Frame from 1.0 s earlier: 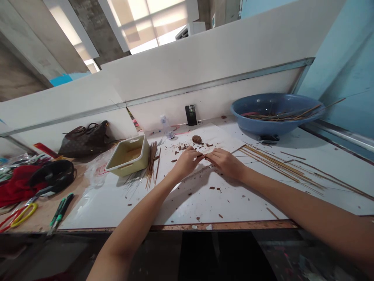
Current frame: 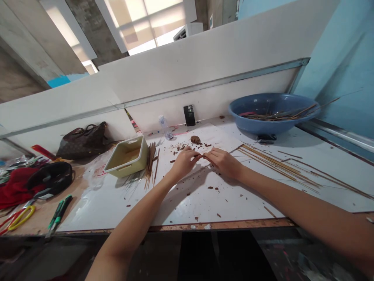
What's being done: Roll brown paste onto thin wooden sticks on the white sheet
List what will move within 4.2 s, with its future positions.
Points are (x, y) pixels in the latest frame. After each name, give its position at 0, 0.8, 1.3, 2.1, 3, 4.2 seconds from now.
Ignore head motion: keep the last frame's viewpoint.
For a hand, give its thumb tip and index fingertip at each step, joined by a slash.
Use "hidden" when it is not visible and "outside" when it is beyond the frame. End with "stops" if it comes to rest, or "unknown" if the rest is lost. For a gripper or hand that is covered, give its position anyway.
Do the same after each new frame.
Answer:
left hand: (201, 155)/(202, 158) (199, 154)/(201, 155) (196, 154)/(196, 161) (198, 156)/(198, 163) (199, 157)/(201, 161) (195, 155)/(195, 147)

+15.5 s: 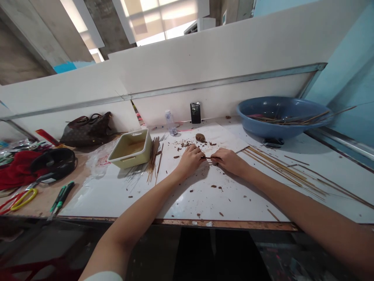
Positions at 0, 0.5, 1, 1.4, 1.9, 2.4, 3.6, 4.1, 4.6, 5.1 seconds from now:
left hand: (206, 159)/(205, 159) (205, 156)/(204, 156) (204, 156)/(204, 155) (202, 157)/(203, 151) (200, 155)/(200, 153) (200, 155)/(200, 152) (199, 155)/(199, 153) (199, 152)/(197, 154) (201, 155)/(202, 156) (200, 154)/(201, 157)
right hand: (212, 159)/(211, 162) (212, 156)/(210, 156) (214, 155)/(211, 158) (216, 155)/(213, 157) (220, 151)/(217, 154) (221, 152)/(217, 154) (221, 152)/(218, 155) (221, 152)/(218, 156) (218, 154)/(216, 157) (218, 154)/(215, 156)

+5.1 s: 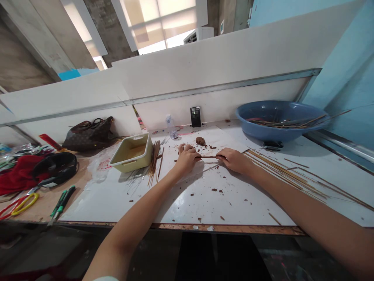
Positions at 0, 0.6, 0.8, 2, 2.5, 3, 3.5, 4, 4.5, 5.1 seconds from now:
thin stick-shaped roll of brown paste: (209, 157) (209, 156) (209, 156) (209, 158) (210, 158) (211, 163) (213, 163) (211, 161) stops
left hand: (201, 157)/(201, 160) (203, 156)/(204, 158) (205, 157)/(205, 158) (200, 155)/(203, 151) (185, 149)/(188, 143) (185, 150)/(187, 144) (185, 150)/(188, 145) (185, 151)/(188, 146) (186, 151)/(188, 149) (186, 151)/(189, 151)
right hand: (218, 157)/(215, 160) (215, 158)/(210, 152) (216, 158)/(212, 159) (216, 157)/(214, 159) (202, 163)/(203, 155) (199, 173)/(202, 158) (199, 176)/(203, 161) (197, 169)/(202, 155) (195, 167)/(201, 153) (194, 168)/(199, 153)

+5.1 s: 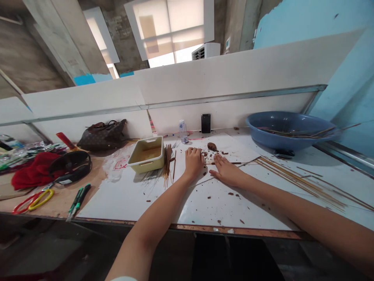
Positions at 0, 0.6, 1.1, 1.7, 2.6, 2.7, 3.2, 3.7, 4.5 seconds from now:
right hand: (209, 171)/(212, 157) (209, 175)/(212, 161) (207, 172)/(211, 159) (207, 171)/(210, 158) (214, 176)/(211, 169) (214, 174)/(211, 170) (213, 169)/(213, 171) (214, 168)/(211, 169) (211, 169)/(208, 167)

